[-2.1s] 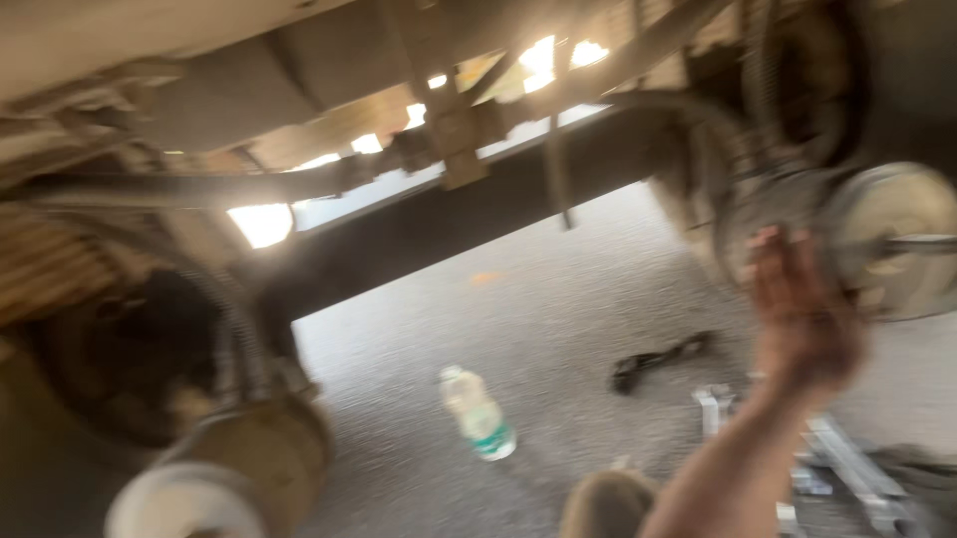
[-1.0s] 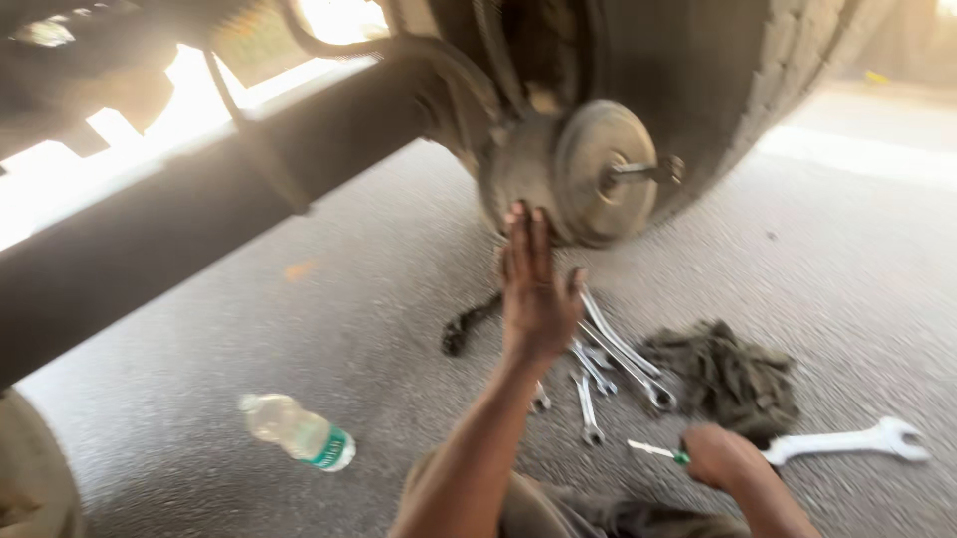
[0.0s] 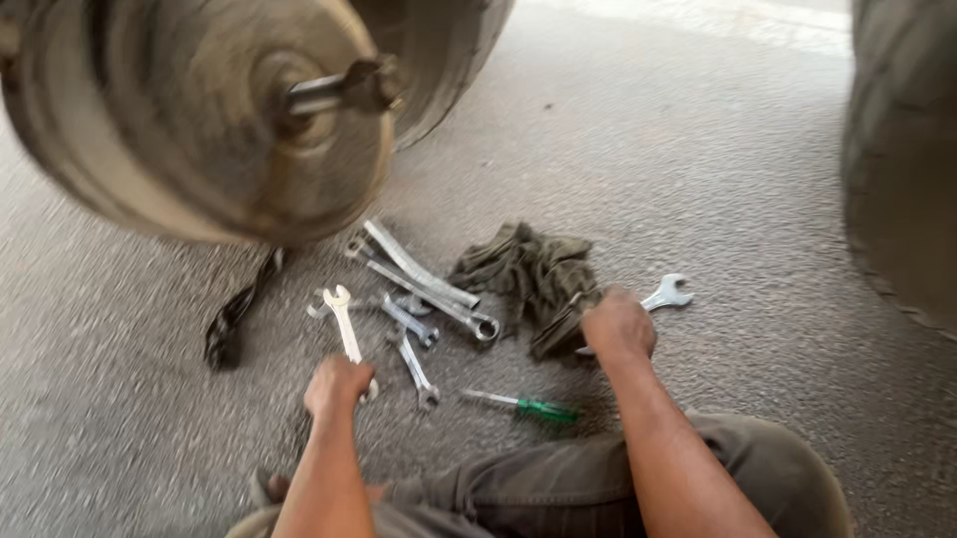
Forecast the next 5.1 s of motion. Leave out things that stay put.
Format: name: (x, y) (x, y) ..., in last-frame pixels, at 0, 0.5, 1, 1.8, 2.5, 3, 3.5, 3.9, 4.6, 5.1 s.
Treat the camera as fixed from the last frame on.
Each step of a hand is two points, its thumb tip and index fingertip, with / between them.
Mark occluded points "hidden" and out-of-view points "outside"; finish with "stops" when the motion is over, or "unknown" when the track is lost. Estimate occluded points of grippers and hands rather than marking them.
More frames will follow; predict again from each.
large open-ended wrench: (643, 306) (599, 298) (623, 166) (490, 310) (485, 379) (489, 416) stops
medium open-ended wrench: (350, 342) (341, 383) (371, 387) stops
brake chamber release bolt: (344, 91) (344, 91) (344, 91) (313, 73) (306, 77) (300, 111) (291, 109) (299, 116) (296, 117) (287, 111)
left hand: (366, 370)/(352, 376) (357, 381)/(336, 393) (318, 150)/(310, 120) (384, 57)/(363, 117) (322, 47)/(337, 81) (159, 90)/(177, 62) (156, 91)/(179, 65) (159, 94)/(184, 73) (150, 96)/(178, 73) (144, 98)/(174, 74)
right hand: (596, 316)/(614, 302) (587, 299)/(599, 308) (600, 215)/(585, 195) (499, 324)/(502, 309) (484, 336)/(494, 335) (295, 131)/(318, 57) (268, 119)/(340, 102) (283, 113)/(355, 119) (283, 113)/(361, 122) (260, 121)/(324, 88)

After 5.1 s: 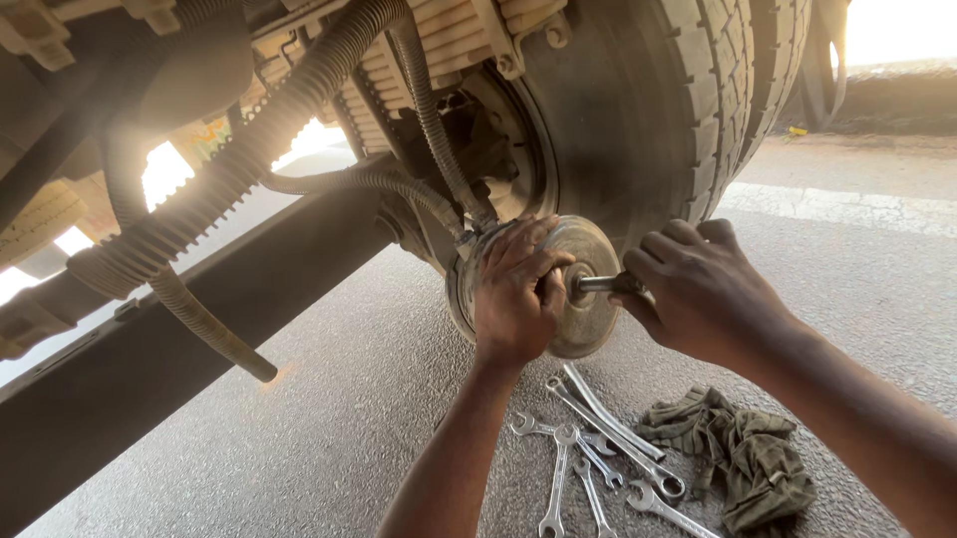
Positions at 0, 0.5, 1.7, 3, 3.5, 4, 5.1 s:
right hand: (607, 294)/(635, 279) (606, 293)/(638, 284) (602, 298)/(632, 285) (602, 296)/(637, 289) (601, 295)/(643, 296) (596, 293)/(634, 288) (601, 270)/(640, 296)

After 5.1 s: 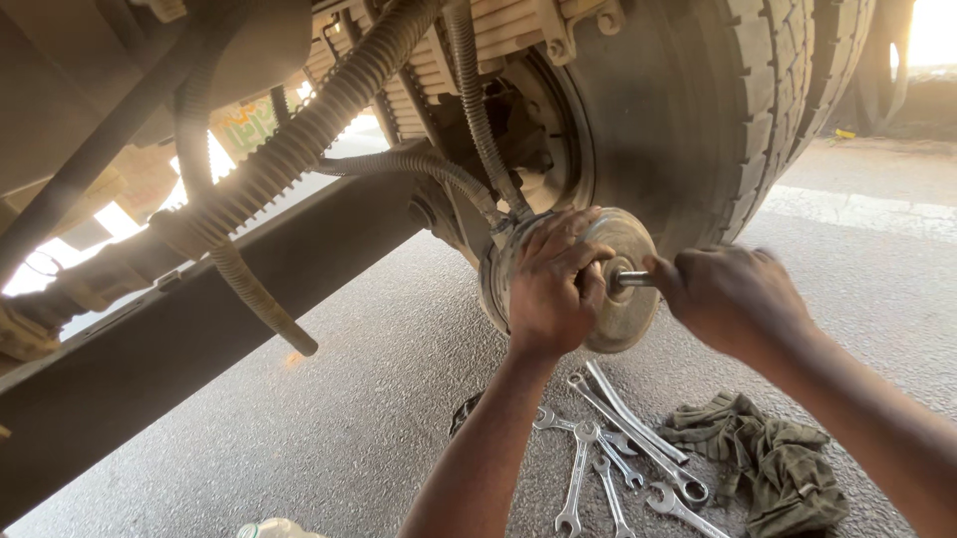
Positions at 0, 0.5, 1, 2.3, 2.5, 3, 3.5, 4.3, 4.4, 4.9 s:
right hand: (646, 266)/(684, 295) (643, 278)/(677, 281) (645, 267)/(687, 302) (639, 282)/(675, 286) (641, 281)/(680, 299) (634, 279)/(679, 288) (640, 274)/(681, 297) (640, 279)/(671, 280) (643, 277)/(672, 285) (637, 274)/(670, 277)

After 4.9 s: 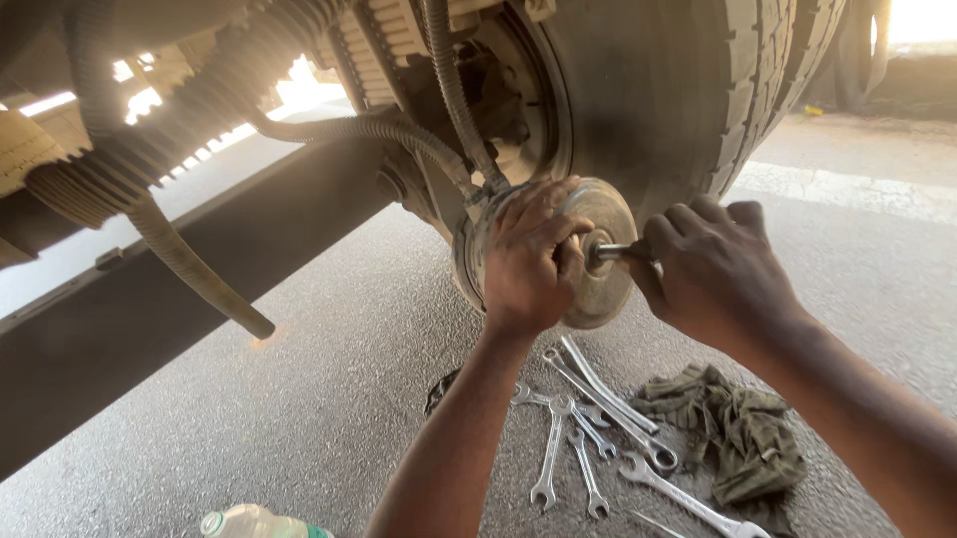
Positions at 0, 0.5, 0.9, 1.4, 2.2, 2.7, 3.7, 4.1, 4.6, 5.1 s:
right hand: (618, 252)/(652, 255) (622, 245)/(662, 259) (621, 252)/(659, 255) (631, 250)/(665, 263) (624, 251)/(676, 275) (625, 243)/(666, 253) (627, 252)/(662, 263) (628, 245)/(660, 260) (616, 237)/(663, 259) (628, 251)/(669, 259)

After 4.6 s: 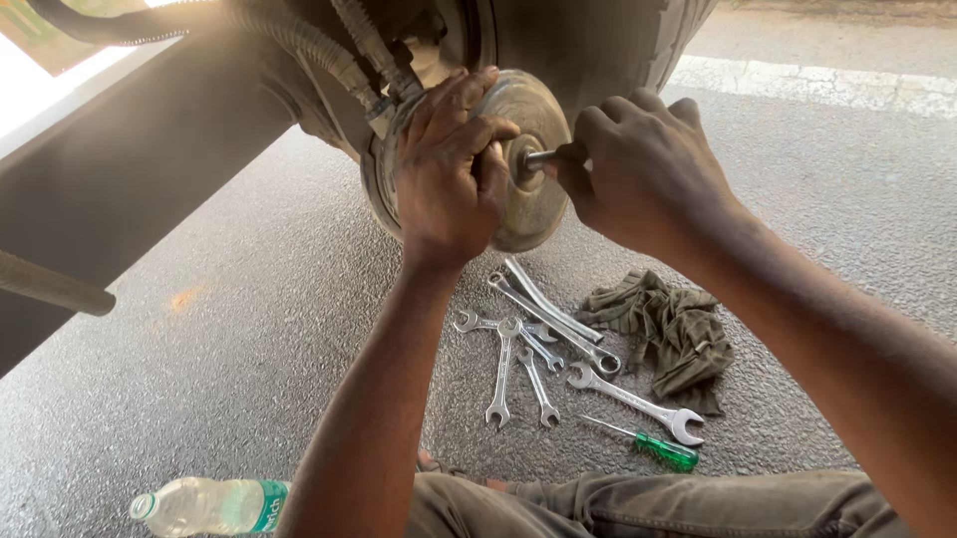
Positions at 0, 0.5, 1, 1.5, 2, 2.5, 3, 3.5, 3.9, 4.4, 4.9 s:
right hand: (534, 143)/(589, 166) (551, 160)/(597, 166) (546, 166)/(590, 168) (548, 159)/(587, 159) (550, 145)/(592, 169) (543, 151)/(577, 147) (547, 150)/(591, 173) (545, 161)/(584, 145) (552, 162)/(587, 156) stops

